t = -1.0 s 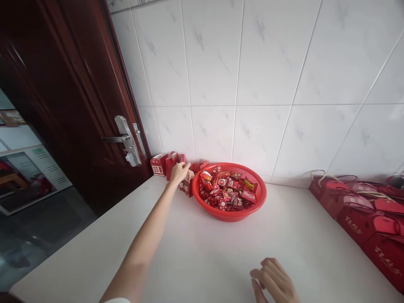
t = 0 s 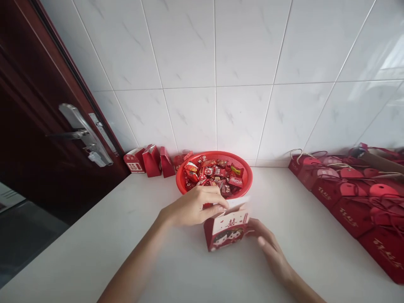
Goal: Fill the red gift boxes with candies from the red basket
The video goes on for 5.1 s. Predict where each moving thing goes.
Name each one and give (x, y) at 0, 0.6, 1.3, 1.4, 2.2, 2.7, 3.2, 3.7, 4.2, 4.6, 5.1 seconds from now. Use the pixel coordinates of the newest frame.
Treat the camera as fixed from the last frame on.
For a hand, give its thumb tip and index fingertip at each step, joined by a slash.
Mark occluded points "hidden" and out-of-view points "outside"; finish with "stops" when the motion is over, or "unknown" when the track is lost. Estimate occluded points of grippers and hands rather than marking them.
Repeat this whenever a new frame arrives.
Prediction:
red and cream gift box with cartoon couple: (228, 229) (229, 237) stops
handful of red wrapped candies: hidden hidden hidden hidden (214, 172) (216, 171) (219, 168) (222, 168) (222, 165) (222, 167) (232, 163)
left hand: (224, 207)/(228, 214) (223, 217)/(235, 207) (210, 202)/(214, 182) (211, 202)/(215, 184) (211, 177)/(212, 173) (216, 175)/(214, 168) (220, 179)/(219, 164) (216, 173)/(219, 166) (213, 173)/(219, 162) (219, 175)/(218, 164) (216, 171)/(216, 162)
right hand: (257, 235)/(240, 222) (236, 248)/(236, 225) (254, 234)/(241, 223) (255, 228)/(245, 224) (226, 182)/(219, 174) (225, 172)/(227, 174) (226, 162)/(230, 166) (225, 160)/(226, 163) (223, 169)/(225, 161) (222, 169)/(222, 165) (229, 161)/(230, 161)

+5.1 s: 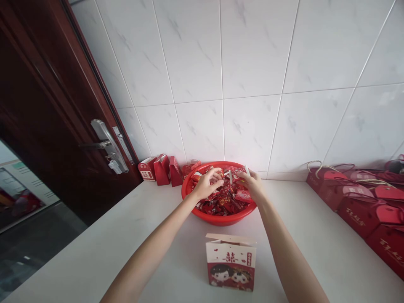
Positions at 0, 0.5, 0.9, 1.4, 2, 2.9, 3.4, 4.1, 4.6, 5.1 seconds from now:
left hand: (223, 182)/(223, 173) (218, 190)/(225, 183) (219, 190)/(223, 177) (226, 175)/(219, 183) (228, 175)/(220, 182) (227, 177)/(226, 180) (223, 173)/(225, 175) (217, 184)/(218, 185) (229, 182)/(227, 174) (231, 187)/(230, 177)

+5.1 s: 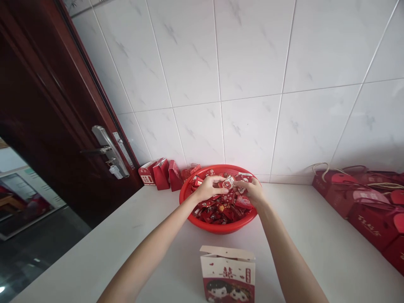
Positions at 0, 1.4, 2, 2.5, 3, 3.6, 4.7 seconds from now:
left hand: (230, 193)/(230, 182) (227, 188)/(229, 175) (216, 205)/(219, 201) (222, 200)/(224, 198) (224, 180)/(223, 172) (221, 208)/(222, 204) (207, 200)/(218, 193)
right hand: (233, 182)/(237, 183) (230, 180)/(231, 180) (241, 174)/(246, 174) stops

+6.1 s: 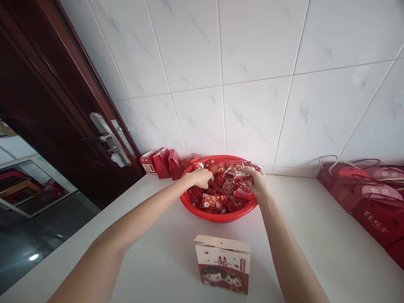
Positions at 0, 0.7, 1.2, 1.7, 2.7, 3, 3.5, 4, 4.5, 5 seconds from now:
left hand: (204, 187)/(210, 187) (211, 195)/(215, 200) unknown
right hand: (240, 169)/(244, 167) (240, 169)/(245, 167) (240, 169)/(245, 167) (242, 168)/(246, 166) (248, 166)/(254, 166) stops

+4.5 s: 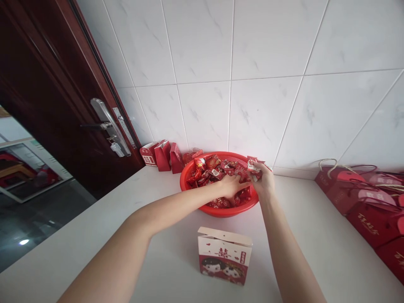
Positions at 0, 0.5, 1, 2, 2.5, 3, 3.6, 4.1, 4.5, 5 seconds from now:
left hand: (233, 202)/(248, 186) (226, 189)/(236, 189) (227, 202)/(231, 190) (227, 202)/(234, 191) (231, 184)/(237, 182) (225, 181)/(234, 182) (228, 186)/(231, 187) (232, 175)/(235, 171) (235, 165)/(234, 164) (236, 161)/(234, 162)
right hand: (253, 163)/(258, 163) (252, 163)/(258, 164) (251, 163)/(257, 164) (250, 163)/(256, 163) (250, 164)/(256, 164) (250, 163)/(256, 164) (250, 164)/(255, 164) (249, 163)/(255, 163) (247, 164)/(253, 164) (243, 165)/(249, 163)

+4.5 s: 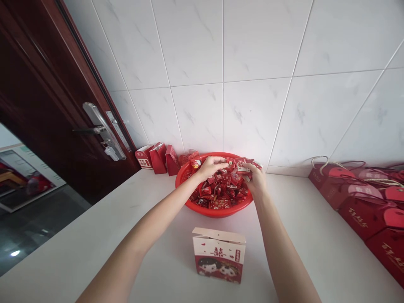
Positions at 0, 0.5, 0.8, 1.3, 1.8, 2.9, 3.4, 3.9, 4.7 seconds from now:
handful of red wrapped candies: (245, 168) (243, 169) (243, 168) (242, 168) (242, 168) (244, 168) (236, 166) (227, 167) (223, 167)
left hand: (230, 165)/(230, 164) (231, 161)/(229, 162) (232, 162)/(227, 162) (233, 163)/(230, 162) (232, 165)/(230, 164) (230, 190)/(235, 193) (224, 167)/(225, 160) (217, 171)/(217, 162) (210, 173)/(210, 166)
right hand: (242, 164)/(247, 164) (237, 165)/(243, 162) (237, 164)/(243, 163) (236, 165)/(241, 163) (237, 166)/(242, 162) (239, 165)/(245, 164) (230, 165)/(234, 163) (217, 166)/(224, 158) (212, 171)/(220, 154)

